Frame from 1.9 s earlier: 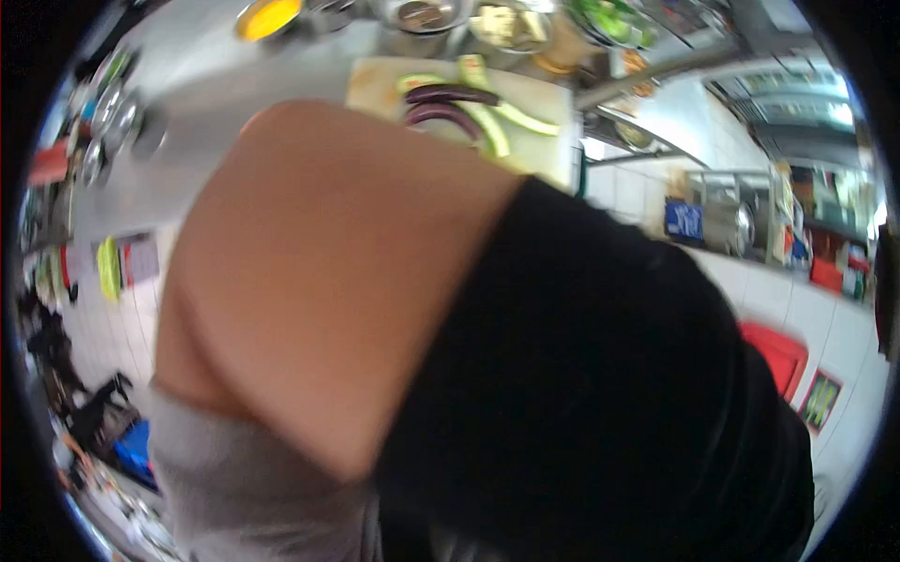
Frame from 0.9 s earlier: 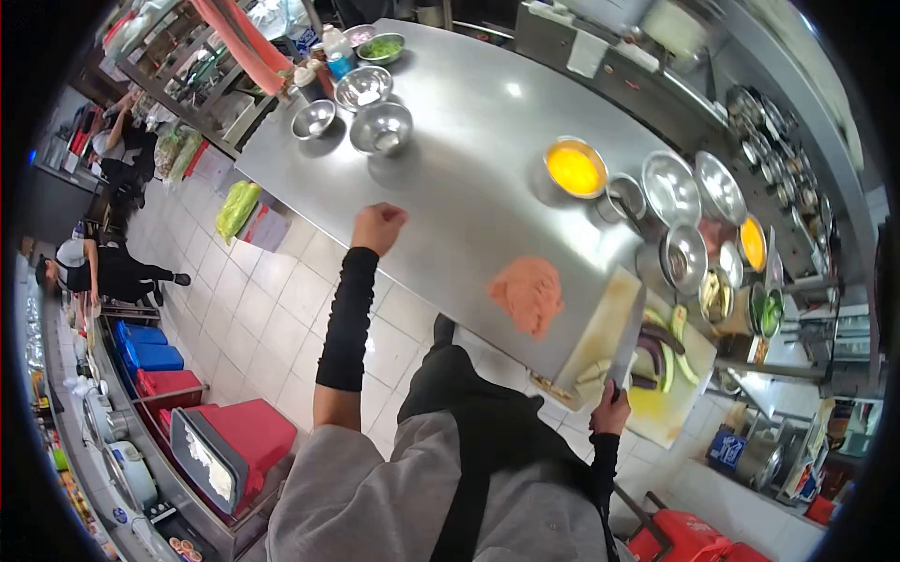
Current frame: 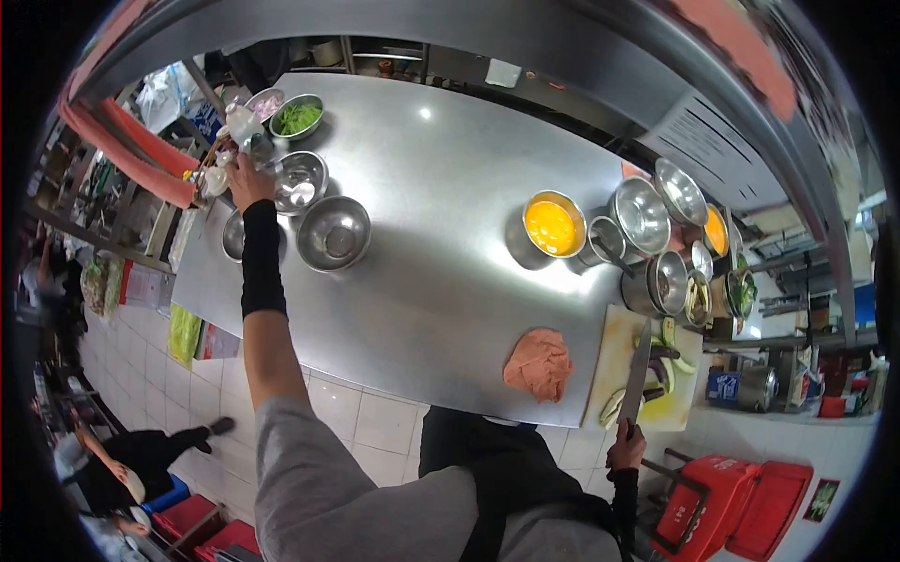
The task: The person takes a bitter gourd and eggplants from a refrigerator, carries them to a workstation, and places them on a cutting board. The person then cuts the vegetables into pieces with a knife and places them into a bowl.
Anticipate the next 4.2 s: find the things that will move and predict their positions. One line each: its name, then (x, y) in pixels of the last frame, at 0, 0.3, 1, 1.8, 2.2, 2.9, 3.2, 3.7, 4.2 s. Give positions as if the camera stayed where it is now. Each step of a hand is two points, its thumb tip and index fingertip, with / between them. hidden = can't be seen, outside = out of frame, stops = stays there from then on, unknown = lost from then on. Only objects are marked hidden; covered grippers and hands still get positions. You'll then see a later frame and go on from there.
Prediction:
kitchen knife: (636, 382) (652, 392) (653, 450) (682, 419) (686, 417) (665, 422) (648, 429) (639, 430) (629, 416)
small steel bowl: (297, 183) (378, 195) (589, 342) stops
bunch of cut eggplant strips: (613, 407) (613, 407) (612, 403) (608, 358) (583, 338) stops
left hand: (255, 170)/(245, 161) (342, 214)/(334, 190) (630, 427)/(638, 402) (637, 377)/(644, 367) (623, 347)/(624, 341) (614, 404)/(627, 397) (615, 405)/(623, 399) (617, 408)/(625, 402) (608, 407)/(623, 402)
right hand: (623, 420)/(620, 426) (635, 428)/(630, 434) (652, 478)/(643, 482) (677, 441)/(667, 448) (676, 443)/(668, 449) (657, 457)/(675, 438) (647, 465)/(657, 440) (638, 472)/(650, 444) (628, 458)/(640, 430)

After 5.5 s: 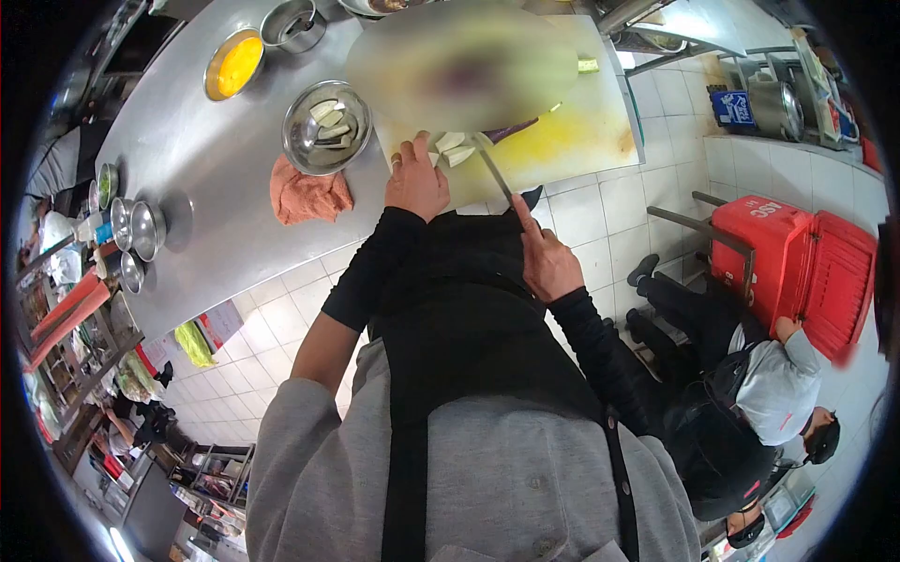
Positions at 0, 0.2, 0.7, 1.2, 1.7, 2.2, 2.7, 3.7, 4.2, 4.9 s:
kitchen knife: (499, 180) (495, 189) (453, 162) (534, 162) (475, 173) (463, 175) (448, 164) (452, 183) (479, 167) (474, 167)
pale curved eggplant piece: (453, 148) (456, 144) (330, 119) hidden hidden hidden hidden hidden hidden hidden
short purple eggplant piece: (509, 131) (509, 131) (509, 131) (466, 136) (440, 150) (438, 151) (439, 152) (435, 154) (449, 151) (451, 156)
left hand: (436, 174)/(424, 137) (458, 171)/(451, 131) (344, 119)/(319, 96) (448, 143)/(466, 124) (433, 162)/(436, 149) (430, 163)/(435, 152) (417, 168)/(426, 155) (413, 157)/(419, 133) (441, 140)/(443, 129) (436, 146)/(457, 126)
right hand: (530, 245)/(521, 197) (518, 247)/(519, 202) (497, 223)/(490, 171) (556, 234)/(563, 189) (521, 237)/(507, 195) (520, 244)/(492, 189) (492, 229)/(477, 189) (505, 241)/(477, 191) (521, 239)/(507, 191) (515, 241)/(500, 194)

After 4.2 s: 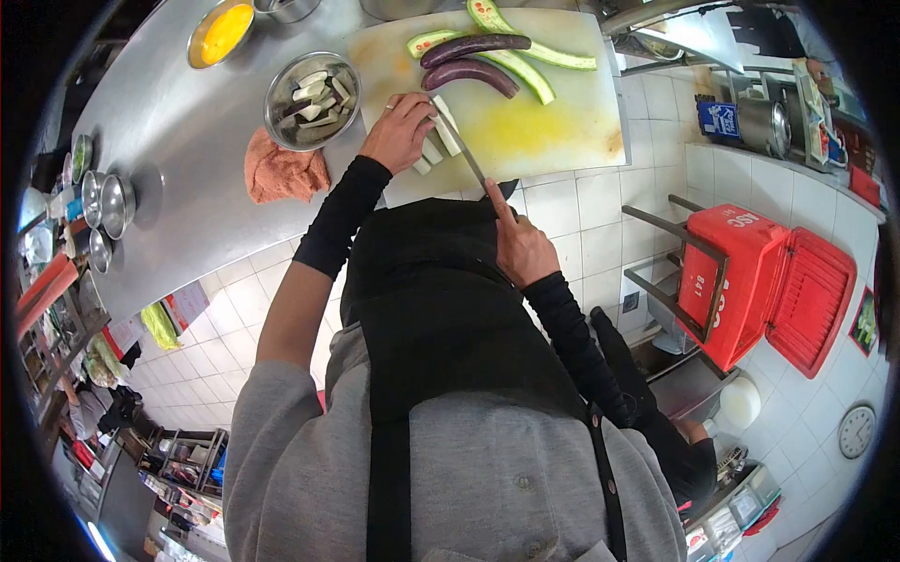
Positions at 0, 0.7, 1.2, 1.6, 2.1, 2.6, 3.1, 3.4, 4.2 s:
kitchen knife: (467, 155) (461, 154) (505, 170) (475, 163) (469, 165) (476, 186) (406, 145) (545, 155) (492, 150)
short purple eggplant piece: (437, 135) (439, 141) (436, 139) (444, 138) (451, 135) (450, 123) (307, 102) (304, 102) hidden
left hand: (430, 124)/(434, 113) (424, 129)/(448, 110) (416, 165)/(413, 121) (427, 166)/(416, 130) (433, 165)/(435, 124) (457, 149)/(457, 110) (296, 110)/(278, 90) (418, 99)/(436, 69) (418, 117)/(412, 98)
right hand: (504, 231)/(495, 182) (497, 233)/(486, 184) (519, 243)/(529, 203) (513, 250)/(507, 198) (500, 227)/(502, 185) (485, 232)/(491, 191) (446, 196)/(440, 139) (549, 226)/(563, 180) (526, 239)/(521, 183)

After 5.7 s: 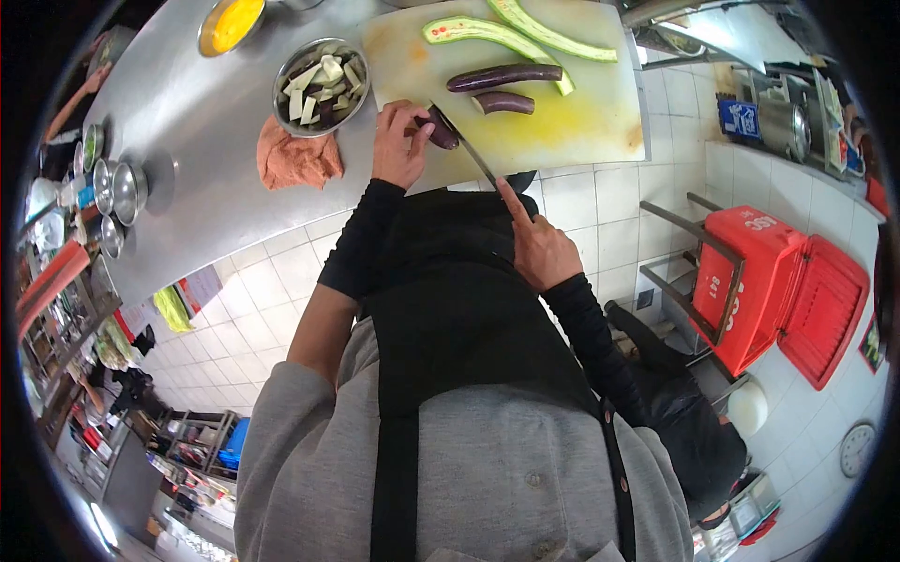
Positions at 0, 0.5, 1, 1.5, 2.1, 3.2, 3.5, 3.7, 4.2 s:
kitchen knife: (474, 155) (463, 154) (450, 147) (455, 170) (472, 139) (499, 157) (494, 172) (477, 175) (547, 98)
curved purple eggplant half: (440, 129) (422, 133) (427, 139) (420, 141) (438, 128) (454, 117) (465, 114) (432, 118) (317, 87)
left hand: (432, 128)/(426, 116) (425, 128)/(423, 121) (412, 141)/(423, 126) (407, 150)/(416, 138) (420, 136)/(431, 123) (463, 147)/(432, 98) (473, 136)/(456, 95) (447, 136)/(431, 97) (459, 152)/(477, 132)
right hand: (525, 235)/(507, 179) (523, 233)/(495, 172) (496, 214)/(482, 170) (514, 242)/(482, 190) (518, 219)/(503, 170) (541, 242)/(529, 194) (527, 237)/(526, 190) (514, 234)/(509, 185) (570, 181)/(576, 130)

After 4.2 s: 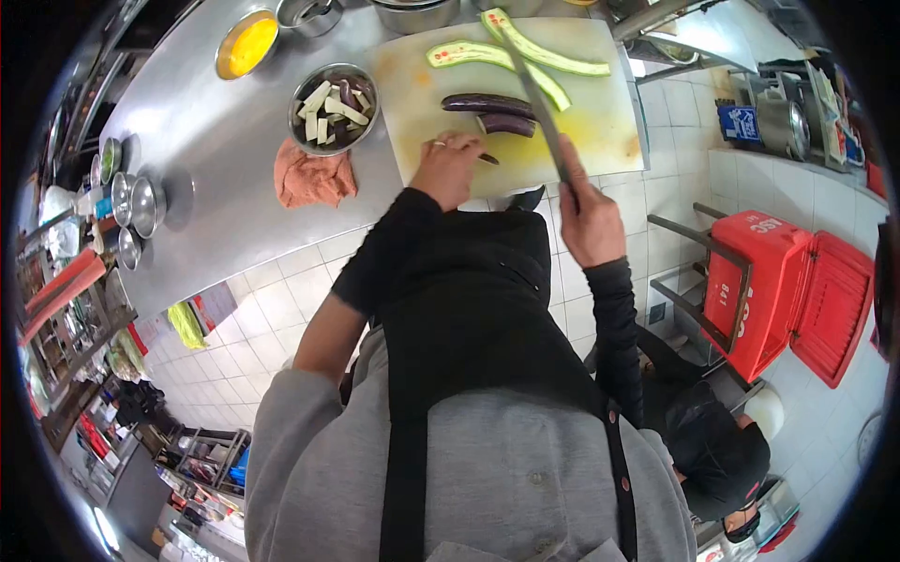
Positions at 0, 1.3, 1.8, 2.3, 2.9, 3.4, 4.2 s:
kitchen knife: (540, 112) (459, 168) (459, 173) (449, 164) (456, 188) (442, 177) (476, 164)
short purple eggplant piece: (506, 125) (437, 153) (440, 151) (436, 161) (430, 164) (429, 162) (447, 152)
left hand: (464, 168)/(481, 149) (423, 166)/(430, 152) (429, 158)/(433, 146) (418, 167)/(424, 151) (406, 178)/(416, 161) (399, 180)/(414, 165) (438, 142)/(449, 131)
right hand: (567, 190)/(568, 141) (508, 232)/(491, 187) (520, 248)/(494, 193) (500, 226)/(479, 181) (515, 252)/(482, 205) (503, 241)/(475, 193) (512, 241)/(501, 187)

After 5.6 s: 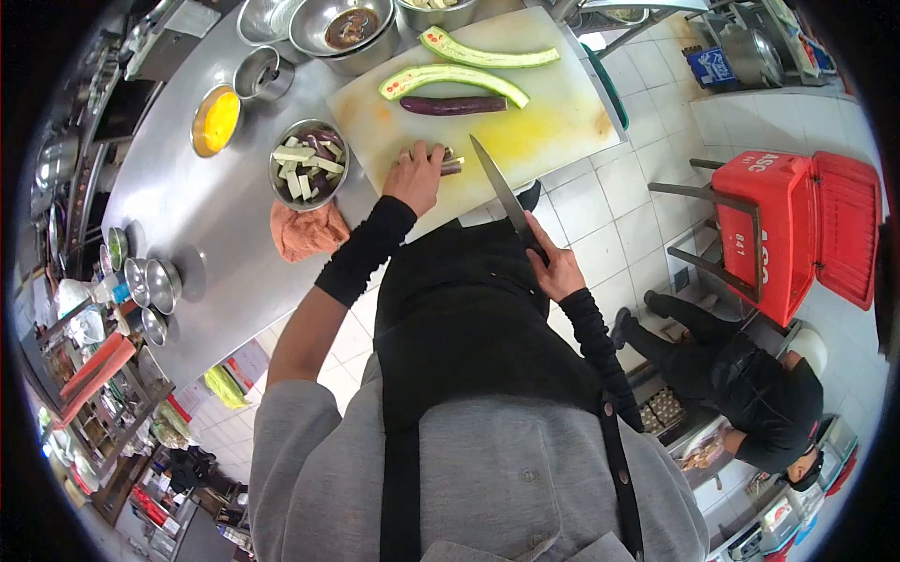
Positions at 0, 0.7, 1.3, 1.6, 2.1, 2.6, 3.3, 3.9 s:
kitchen knife: (503, 194) (542, 162) (549, 169) (532, 160) (489, 156) (497, 153) (473, 169) (467, 164)
short purple eggplant piece: (442, 162) (309, 160) stops
long purple eggplant half: (453, 105) (460, 105) (451, 128) (450, 129) (460, 132) stops
left hand: (425, 179)/(434, 154) (453, 137)/(456, 98) (430, 146)/(452, 118) (411, 157)/(419, 125) (430, 162)/(424, 145) (437, 162)/(431, 141) (433, 162)/(426, 151) (419, 163)/(432, 143)
right hand: (531, 253)/(534, 211) (553, 229)/(570, 185) (559, 238)/(575, 195) (551, 231)/(558, 186) (538, 238)/(523, 186) (543, 234)/(527, 179) (528, 245)/(503, 189) (523, 233)/(500, 184)

